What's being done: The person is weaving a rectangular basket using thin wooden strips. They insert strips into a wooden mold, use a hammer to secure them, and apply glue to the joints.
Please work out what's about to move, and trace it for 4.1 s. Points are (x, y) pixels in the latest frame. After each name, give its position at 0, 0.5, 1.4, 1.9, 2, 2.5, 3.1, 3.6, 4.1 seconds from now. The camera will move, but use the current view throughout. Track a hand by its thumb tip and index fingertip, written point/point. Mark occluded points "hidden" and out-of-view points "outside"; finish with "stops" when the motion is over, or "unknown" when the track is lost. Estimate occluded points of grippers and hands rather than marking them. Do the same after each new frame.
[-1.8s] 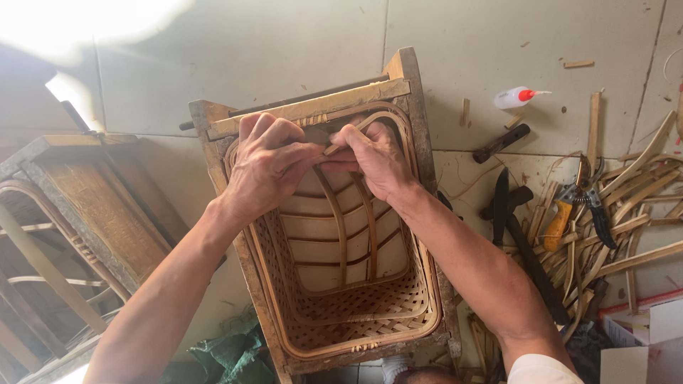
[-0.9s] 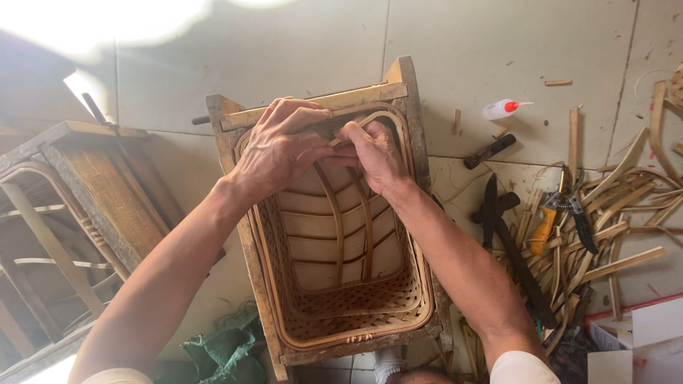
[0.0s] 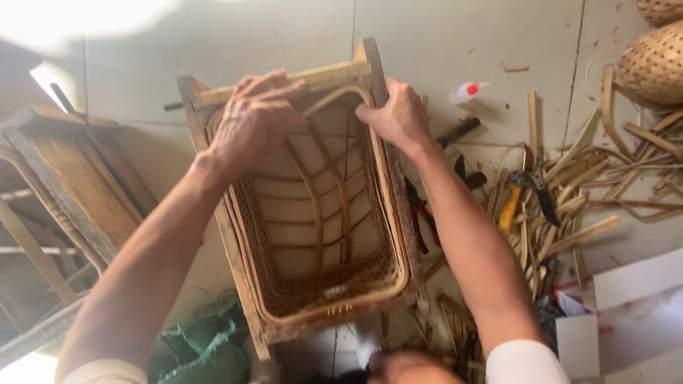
wooden mold with woven basket: (307, 201) (297, 185) (295, 186) (291, 193) (293, 191) (293, 192) (287, 186) (280, 192) (288, 193)
hammer with dark handle: (485, 220) (485, 220) (485, 220) (485, 220) (479, 213) (476, 228) (518, 260) (477, 275) (369, 295)
dark-bladed knife: (460, 173) (460, 173) (460, 173) (460, 173) (460, 173) (435, 203) (396, 220) stops
left hand: (299, 116)/(299, 121) (280, 109)/(277, 109) (259, 116)/(264, 121) (275, 118)/(273, 117) (278, 118)/(272, 120) (277, 118)/(272, 119) (261, 108)/(264, 110) (259, 113)/(254, 119) (261, 112)/(261, 112)
right hand: (360, 113)/(374, 97) (382, 312)/(366, 282) (302, 344)/(285, 314) (477, 197)/(482, 197) (469, 209)/(476, 206) (445, 207)/(453, 199) (488, 250)/(493, 233) (392, 271)/(406, 259) (331, 293)/(329, 271)

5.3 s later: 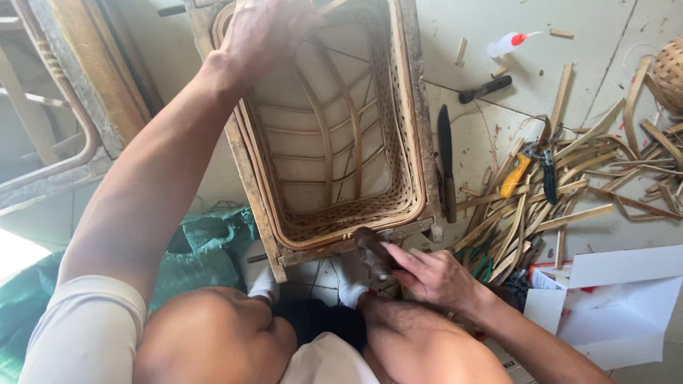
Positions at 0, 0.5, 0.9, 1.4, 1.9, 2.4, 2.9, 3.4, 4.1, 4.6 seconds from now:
wooden mold with woven basket: (322, 115) (317, 137) (319, 138) (320, 136) (318, 138) (324, 141) (327, 137) (322, 143) (321, 150) (322, 141)
hammer with dark handle: (422, 277) (479, 253) (458, 109) (411, 32) (514, 201) (519, 227) (200, 38) (520, 169) (494, 275) hidden
left hand: (307, 24)/(301, 32) (305, 25)/(307, 39) (301, 28)/(301, 41) (300, 31)/(299, 35) (286, 27)/(296, 35) (297, 33)/(303, 41) (301, 32)/outside (296, 38)/(310, 34) (313, 44)/(302, 47) (308, 41)/(301, 40)
right hand: (396, 280)/(387, 246) (456, 234)/(452, 227) (438, 68)/(431, 47) outside (505, 178)/(504, 181) (524, 215)/(507, 220) (187, 31)/(197, 2) (529, 148)/(521, 156) (486, 251)/(500, 247) (276, 152)/(291, 146)

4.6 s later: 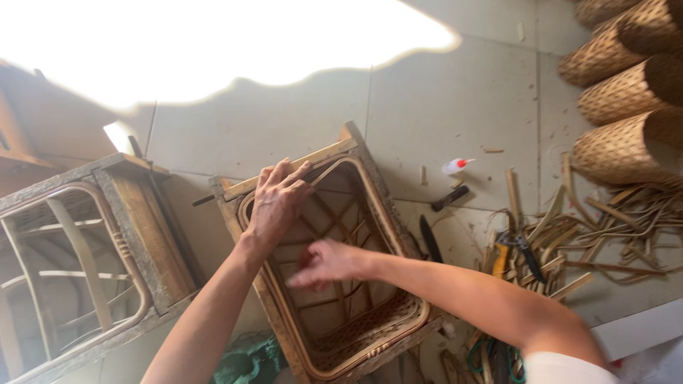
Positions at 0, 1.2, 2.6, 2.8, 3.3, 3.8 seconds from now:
wooden mold with woven basket: (329, 265) (339, 258) (344, 255) (344, 254) (348, 251) (348, 245)
left hand: (309, 192)/(304, 191) (315, 183)/(305, 187) (321, 184)/(314, 185) (322, 184)/(314, 187) (321, 186)/(320, 166) (320, 178)/(320, 164)
right hand: (294, 284)/(304, 272) (276, 267)/(266, 258) (394, 205)/(368, 199) (395, 207)/(368, 203) (395, 208)/(367, 208) (392, 210)/(366, 211)

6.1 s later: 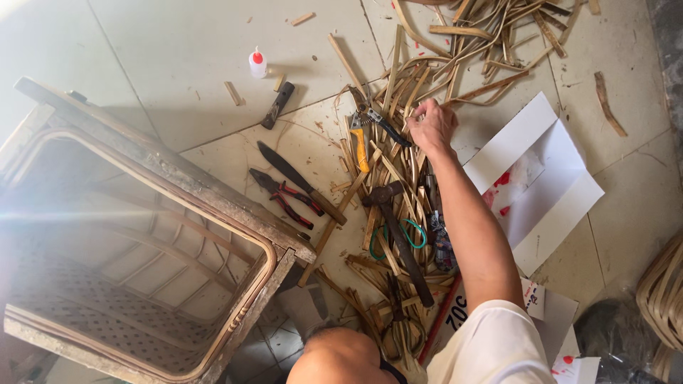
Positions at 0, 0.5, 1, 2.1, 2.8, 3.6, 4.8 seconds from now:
wooden mold with woven basket: (139, 251) (145, 250) (110, 268) (76, 272) (55, 275) (84, 263) (119, 251)
long bent bamboo strip: (427, 139) (465, 105) (323, 93) (123, 211) (116, 215) (142, 192) (82, 169)
left hand: (38, 223)/(41, 216) (13, 210)/(12, 203) (9, 198)/outside outside outside (62, 202)/outside (16, 212)/outside
right hand: (406, 118)/(418, 109) (503, 60)/(509, 56) outside outside (8, 201)/(4, 185) (90, 175)/(61, 135) (328, 256)/(330, 220)

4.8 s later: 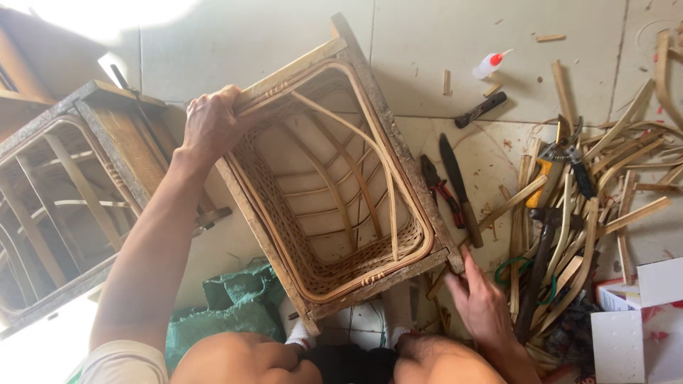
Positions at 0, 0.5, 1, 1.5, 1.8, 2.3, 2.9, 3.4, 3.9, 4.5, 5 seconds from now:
wooden mold with woven basket: (329, 181) (343, 159) (320, 165) (320, 165) (320, 165) (319, 171) (327, 166) (362, 167) (360, 168) (361, 184) (347, 173)
hammer with dark handle: (539, 261) (539, 261) (531, 260) (562, 284) (514, 263) (152, 186) (233, 236) (283, 233) (278, 224) (259, 259) (413, 234)
left hand: (271, 113)/(243, 107) (258, 125)/(230, 130) (145, 206)/(150, 210) (49, 289)/(65, 292) (60, 261)/(10, 276) (222, 145)/(207, 145) (241, 145)/(218, 153) (267, 148)/(239, 152) (273, 148)/(244, 151) (283, 163)/(264, 142) (269, 147)/(246, 134)
right hand: (450, 280)/(469, 250) (502, 189)/(511, 171) (525, 246)/(544, 245) (556, 261)/(561, 268) (521, 234)/(523, 232) (222, 144)/(218, 111) (305, 160)/(290, 179) (314, 182)/(287, 188) (301, 172)/(277, 181) (245, 235)/(253, 224) (420, 234)/(420, 215)

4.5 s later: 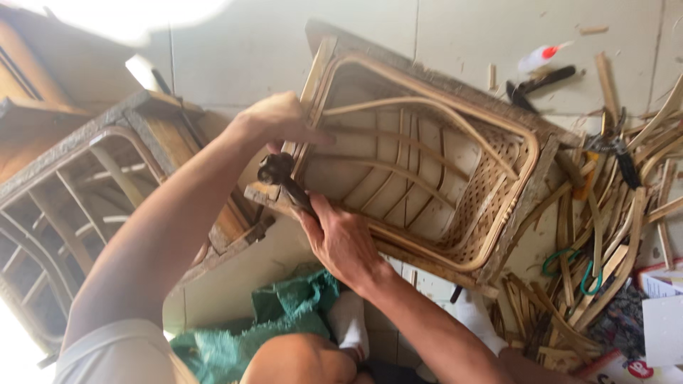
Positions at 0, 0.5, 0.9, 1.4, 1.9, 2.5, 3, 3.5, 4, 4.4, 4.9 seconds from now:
wooden mold with woven basket: (414, 162) (400, 150) (390, 119) (385, 162) (389, 164) (400, 186) (403, 177) (399, 179) (386, 175) (346, 182) (375, 174)
hammer with dark handle: (326, 229) (496, 193) (548, 283) (552, 281) (558, 262) (559, 180) (410, 174) (509, 191) (569, 294) (540, 296) (540, 296)
red-handled pliers: (599, 102) (599, 102) (599, 102) (599, 102) (599, 102) (599, 102) (599, 102) (599, 102) (599, 102) (599, 102) (559, 82)
left hand: (334, 143)/(311, 125) (320, 128)/(295, 118) (311, 97)/(288, 88) (305, 166)/(281, 171) (310, 174)/(279, 152) (307, 167)/(287, 162) (304, 178)/(288, 168) (306, 180)/(286, 172) (298, 122)/(271, 101) (269, 127)/(254, 140) (291, 116)/(267, 94)
right hand: (303, 212)/(309, 202) (485, 206)/(483, 188) (524, 277)/(523, 272) (531, 272)/(529, 266) (536, 252)/(529, 248) (529, 152)/(526, 137) (390, 166)/(380, 135) (486, 184)/(484, 160) (554, 283)/(575, 273) (571, 206)/(586, 197) (532, 122)/(538, 105)

